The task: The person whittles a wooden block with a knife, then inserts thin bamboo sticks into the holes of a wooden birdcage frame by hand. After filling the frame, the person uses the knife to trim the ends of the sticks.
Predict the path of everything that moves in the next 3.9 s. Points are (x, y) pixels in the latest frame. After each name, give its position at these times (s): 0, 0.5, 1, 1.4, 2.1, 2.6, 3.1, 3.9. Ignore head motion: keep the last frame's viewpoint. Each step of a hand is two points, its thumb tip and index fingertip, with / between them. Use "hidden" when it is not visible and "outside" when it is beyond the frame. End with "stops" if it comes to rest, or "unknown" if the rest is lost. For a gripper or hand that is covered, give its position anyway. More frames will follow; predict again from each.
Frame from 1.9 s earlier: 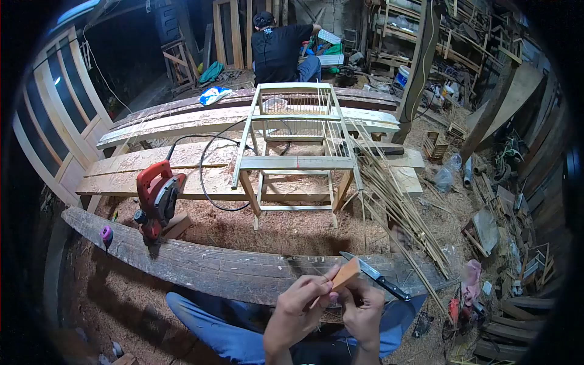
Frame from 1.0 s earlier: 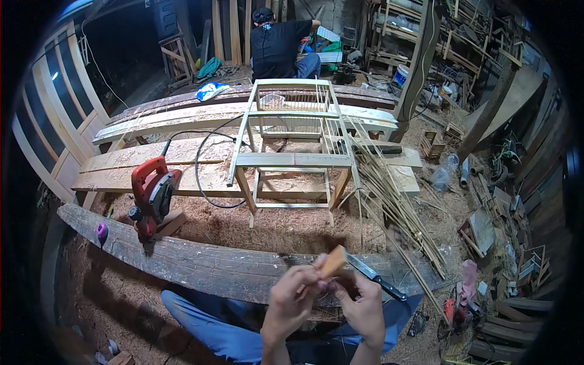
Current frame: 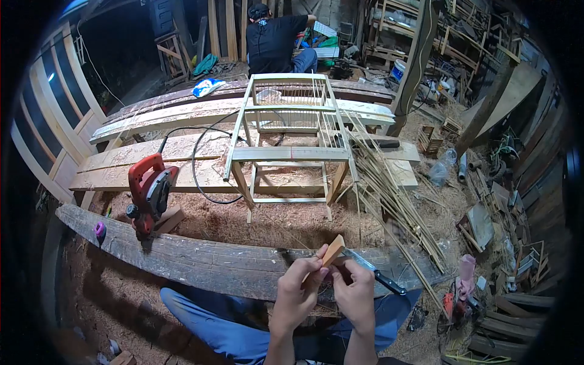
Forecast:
flat orange-brown wooden block: (331, 253) (312, 250) (328, 250) (312, 250) (312, 249) (346, 249) (326, 258) (320, 276)
thin bamboo stick: (332, 274) (324, 263) (320, 254) (281, 246) (271, 260) (265, 259) (284, 268) (302, 290)
left hand: (324, 268)/(319, 263) (311, 262)/(305, 257) (320, 265)/(316, 260) (302, 253)/(303, 249) (299, 256)/(301, 251) (277, 255)/(282, 251) (254, 251)/(256, 250) (301, 272)/(302, 262)
right hand: (329, 267)/(330, 260) (329, 265)/(330, 260) (325, 265)/(327, 260) (322, 262)/(325, 255) (305, 269)/(317, 251) (337, 265)/(345, 256) (325, 268)/(333, 254) (322, 272)/(324, 261)

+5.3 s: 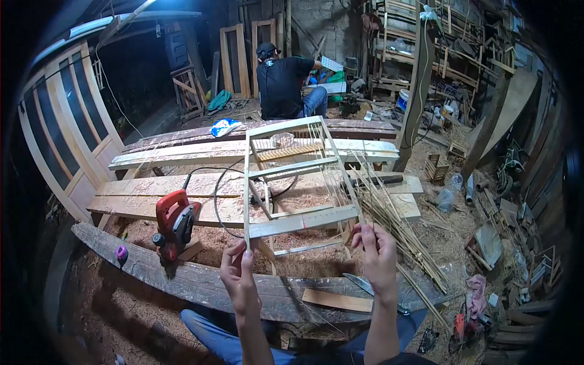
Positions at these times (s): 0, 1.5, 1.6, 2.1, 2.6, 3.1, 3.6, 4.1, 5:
thin bamboo stick: hidden (302, 233) (304, 232) (309, 230) (316, 228) (310, 232) stops
wooden birdcage frame: (296, 186) (273, 222) (272, 221) (271, 218) (275, 217) (269, 224) stops
left hand: (246, 248)/(244, 239) (298, 275)/(300, 247) (297, 273)/(299, 246) (296, 256)/(292, 219) (303, 252)/(293, 219) (304, 257)/(290, 220) (298, 253)/(285, 222) stops
right hand: (365, 222)/(353, 228) (341, 253)/(339, 241) (341, 253)/(339, 240) (344, 260)/(337, 244) (351, 255)/(345, 241) (350, 254)/(342, 241) (351, 254)/(344, 241) (351, 255)/(344, 242) (326, 233)/(320, 220)

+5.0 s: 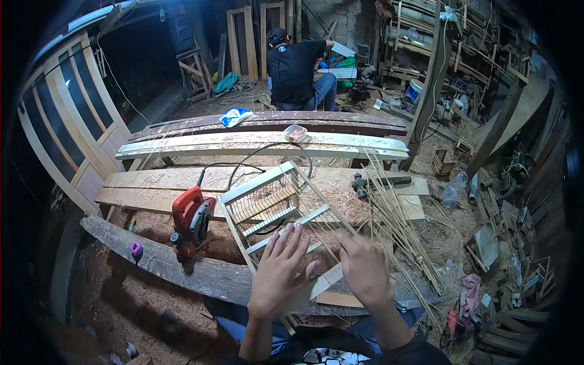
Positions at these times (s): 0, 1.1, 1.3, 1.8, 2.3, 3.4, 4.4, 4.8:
thin bamboo stick: (326, 245) (325, 245) (324, 244) (324, 244) (323, 243) (313, 235) (319, 243) (317, 242)
right hand: (343, 247)/(338, 234) (336, 246)/(335, 233) (336, 245)/(334, 231) (337, 246)/(334, 231) (336, 246)/(333, 231) (319, 236)/(319, 222) (328, 241)/(330, 225) (324, 236)/(323, 221)

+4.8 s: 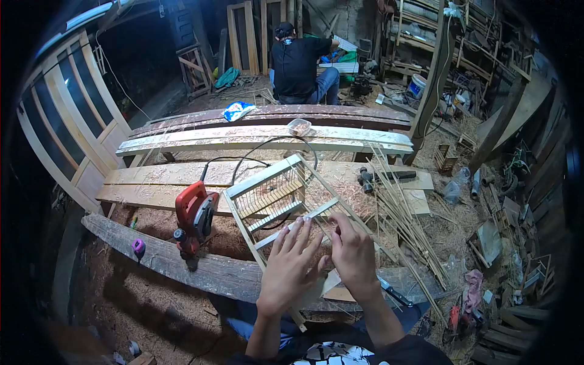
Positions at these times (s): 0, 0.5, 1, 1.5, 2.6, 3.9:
thin bamboo stick: (328, 236) (324, 234) (323, 234) (325, 233) (337, 248) (357, 256)
left hand: (323, 257)/(320, 230) (324, 256)/(318, 230) (321, 256)/(320, 228) (325, 255)/(319, 229) (320, 254)/(319, 228) (342, 262)/(352, 247)
right hand: (335, 230)/(333, 215) (331, 228)/(330, 214) (330, 233)/(330, 217) (331, 232)/(334, 229) (361, 263)/(362, 255) (365, 269)/(364, 259)

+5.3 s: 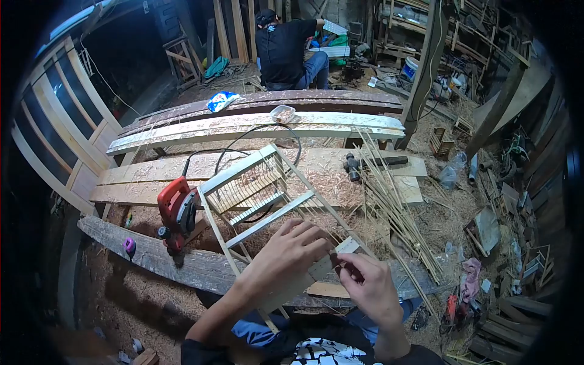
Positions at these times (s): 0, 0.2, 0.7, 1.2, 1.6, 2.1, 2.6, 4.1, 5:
wooden birdcage frame: (277, 228) (277, 229) (276, 231) (276, 230) (275, 230) (274, 230) (273, 230) (334, 268) (334, 257)
left hand: (317, 261)/(326, 245) (314, 256)/(319, 245) (317, 259)/(325, 247) (318, 259)/(330, 246) (317, 259)/(329, 243) (315, 259)/(329, 243) (315, 256)/(328, 242) (366, 323)/(347, 279) (280, 255)/(278, 226)
right hand: (339, 271)/(339, 256) (334, 275)/(334, 260) (340, 269)/(339, 258) (344, 267)/(343, 254) (344, 268)/(341, 251) (343, 268)/(339, 250) (342, 270)/(338, 250) (386, 275)/(387, 245) (344, 284)/(333, 270)

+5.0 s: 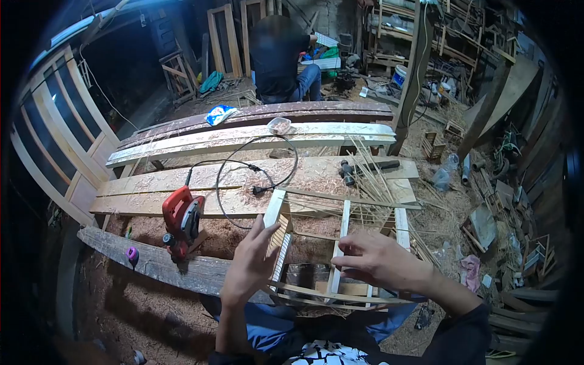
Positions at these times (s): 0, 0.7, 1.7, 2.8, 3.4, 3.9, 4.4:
thin bamboo stick: hidden (311, 243) (284, 236) (280, 234) (279, 236) stops
wooden birdcage frame: (335, 248) (334, 269) stops
left hand: (285, 250)/(282, 223) (268, 279)/(264, 267) (271, 263)/(263, 225) stops
right hand: (346, 273)/(335, 260) (328, 273)/(322, 261) (299, 247)/(297, 241) (291, 247)/(293, 242) (291, 248)/(290, 243) stops

